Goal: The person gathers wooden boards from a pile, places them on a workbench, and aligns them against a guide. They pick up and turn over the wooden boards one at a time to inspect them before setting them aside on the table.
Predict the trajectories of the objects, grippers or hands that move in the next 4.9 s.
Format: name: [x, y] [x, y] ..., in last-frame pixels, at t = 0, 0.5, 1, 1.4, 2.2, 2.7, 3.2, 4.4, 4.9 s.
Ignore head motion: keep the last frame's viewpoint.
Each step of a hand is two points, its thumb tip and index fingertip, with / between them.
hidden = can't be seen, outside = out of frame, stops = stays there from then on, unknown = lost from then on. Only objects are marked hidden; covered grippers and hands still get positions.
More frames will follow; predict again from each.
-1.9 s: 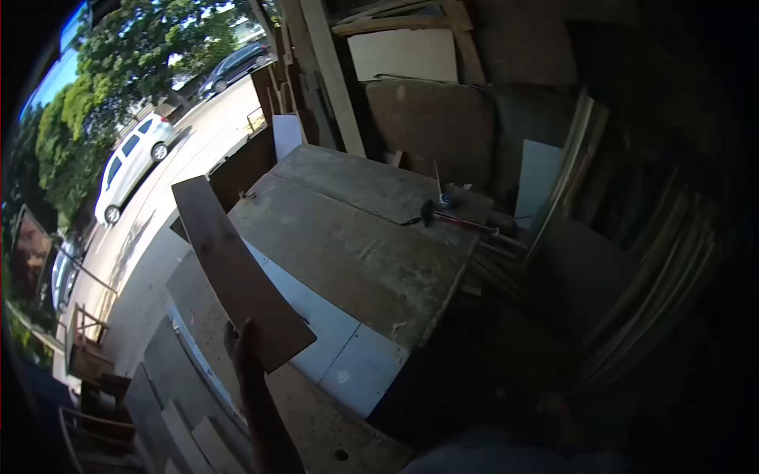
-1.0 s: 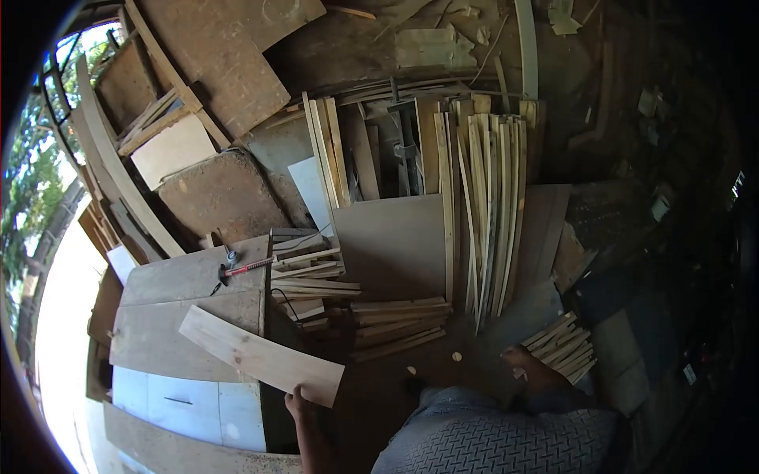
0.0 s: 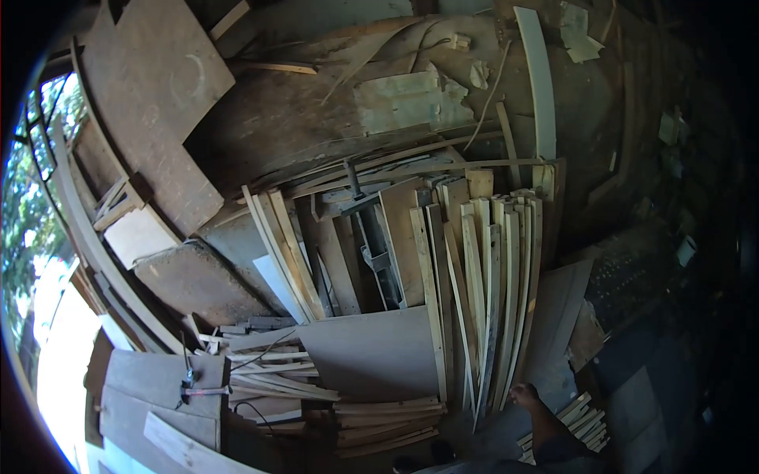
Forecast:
pale pine board with dark knots: [196, 453] [207, 465] stops
long thin wooden strip: [421, 168] [421, 168] [421, 168] [418, 174] [479, 184] [538, 167] [544, 197] outside outside
left hand: [237, 467]/[249, 468] [259, 453]/[270, 456] [306, 448]/[316, 451] [341, 457]/[350, 460] [389, 437]/[402, 439] [368, 469]/[372, 473] [396, 459]/[401, 464] outside outside
right hand: [510, 390]/[511, 391] [530, 357]/[532, 359] [457, 178]/[455, 181] [422, 171]/[421, 161] [558, 188]/[555, 174] [589, 172]/[588, 161] [631, 239]/[629, 229] outside outside/[251, 470]

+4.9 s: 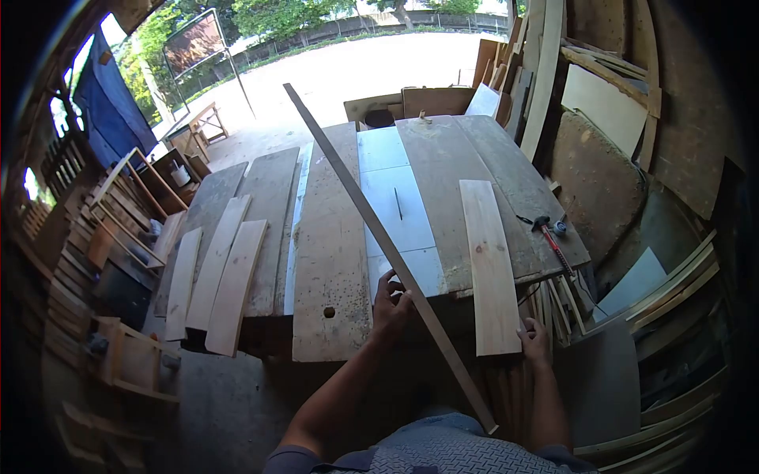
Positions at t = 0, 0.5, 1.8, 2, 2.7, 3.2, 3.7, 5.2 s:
pale pine board with dark knots: [492, 267] [490, 262] [484, 256] [484, 257] [492, 255] [493, 247] [486, 262] [392, 314]
long thin wooden strip: [394, 261] [381, 233] [376, 235] [376, 234] [379, 237] [378, 240] [373, 241] [364, 265]
left hand: [409, 292]/[397, 271] [388, 256]/[380, 242] [381, 251]/[377, 240] [382, 252]/[379, 240] [384, 258]/[381, 246] [382, 261]/[378, 249] [383, 261]/[375, 248] [368, 264]/[368, 246]
right hand: [518, 331]/[527, 320] [508, 312]/[510, 308] [511, 297]/[517, 308] [511, 298]/[520, 309] [514, 298]/[514, 311] [524, 290]/[536, 301] [516, 311]/[519, 326] [421, 375]/[431, 371]

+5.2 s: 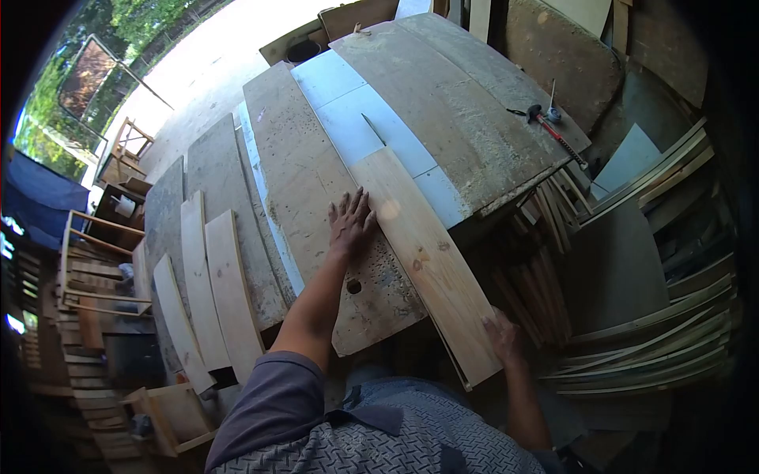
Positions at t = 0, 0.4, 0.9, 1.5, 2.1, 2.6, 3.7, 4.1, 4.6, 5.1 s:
pale pine board with dark knots: [427, 263] [422, 260] [421, 255] [420, 252] [418, 245] [406, 233] [396, 211] [389, 202] [387, 195] [382, 188]
right hand: [486, 319]/[490, 308] [483, 316]/[489, 304] [479, 310]/[485, 298] [478, 307]/[484, 295] [473, 298]/[479, 288] [463, 284]/[470, 275] [444, 251]/[453, 247] [437, 241]/[457, 241] [430, 236]/[451, 232] [461, 286]/[452, 257]

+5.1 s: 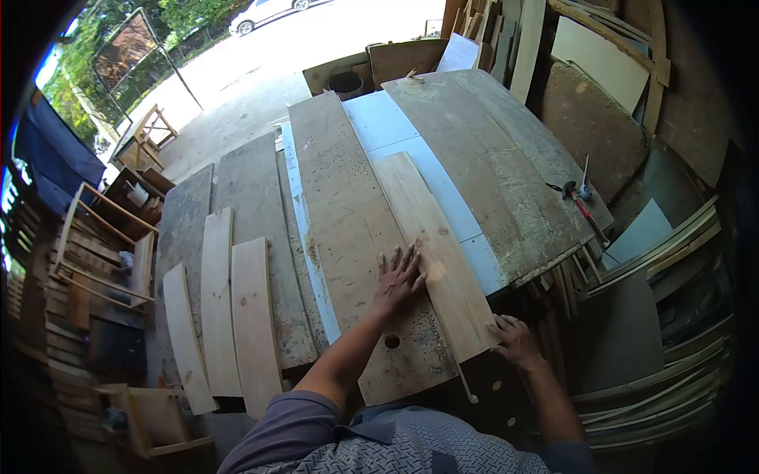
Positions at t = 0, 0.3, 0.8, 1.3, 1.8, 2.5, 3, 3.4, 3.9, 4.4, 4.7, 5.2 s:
pale pine board with dark knots: [435, 251] [430, 244] [421, 225] [411, 209] [408, 198] [413, 196] [406, 185] [400, 175] [394, 161] [387, 152] [384, 148] [377, 136]
right hand: [494, 350]/[491, 324] [492, 342]/[486, 317] [483, 323]/[476, 297] [474, 301]/[467, 276] [466, 283]/[457, 258] [439, 286]/[438, 286] [432, 273]/[432, 268] [424, 257]/[424, 255] [415, 239]/[417, 241] [406, 225]/[407, 224] [402, 218]/[403, 217] [392, 200]/[393, 197]

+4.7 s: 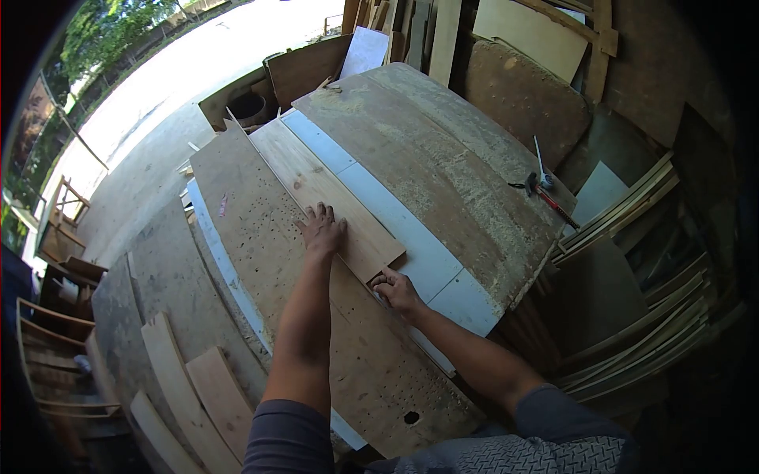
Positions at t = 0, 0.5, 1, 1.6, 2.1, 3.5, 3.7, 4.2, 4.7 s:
pale pine board with dark knots: [324, 198] [310, 182] [291, 160] [289, 156] [295, 153] [249, 471] outside outside [255, 453]
long thin wooden strip: [317, 226] [317, 226] [317, 226] [309, 219] [293, 206] [307, 286] stops
left hand: [343, 220]/[326, 205] [328, 204]/[312, 191] [307, 196]/[284, 184] [300, 200]/[288, 196] [286, 194]/[276, 191] outside outside outside outside
right hand: [375, 286]/[375, 284] [355, 267]/[355, 262] [323, 220]/[323, 218] [328, 198]/[331, 203] [332, 188]/[337, 195] outside outside outside outside

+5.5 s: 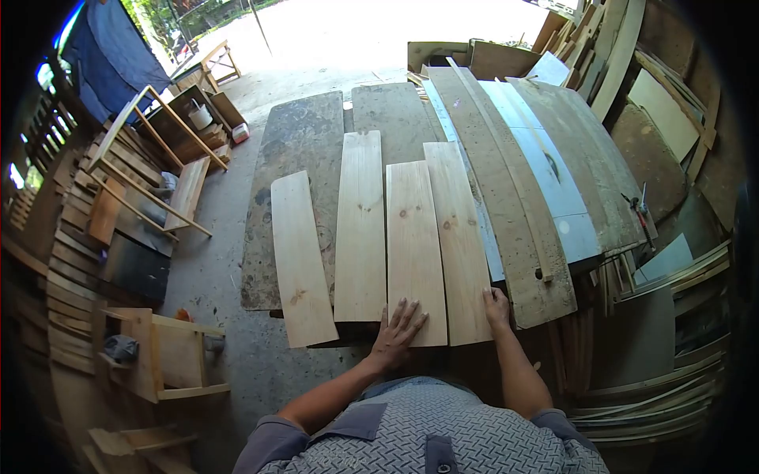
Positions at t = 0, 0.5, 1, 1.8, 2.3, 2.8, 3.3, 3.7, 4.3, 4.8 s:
pale pine board with dark knots: [459, 242] [463, 223] stops
wide pinkish pine board: [415, 251] [424, 207] [432, 200] [407, 206] [415, 235] [436, 242] [557, 260] [545, 265] [537, 260] [534, 253]
left hand: [410, 345]/[425, 314] [424, 264]/[350, 202] [432, 252]/[326, 190] [433, 256]/[339, 191] [420, 312]/[403, 265] [457, 359]/[455, 323] [576, 294]/[576, 280] [592, 273]/[587, 254] [586, 261]/[581, 239] [583, 255]/[577, 232]
right hand: [485, 289]/[487, 290] [475, 253]/[450, 255] [479, 242]/[459, 239] [469, 257]/[454, 248] [466, 271]/[443, 274] [485, 294]/[478, 307] [608, 301]/[603, 311] [602, 297]/[598, 305] [599, 289]/[596, 297] [596, 281]/[594, 289]

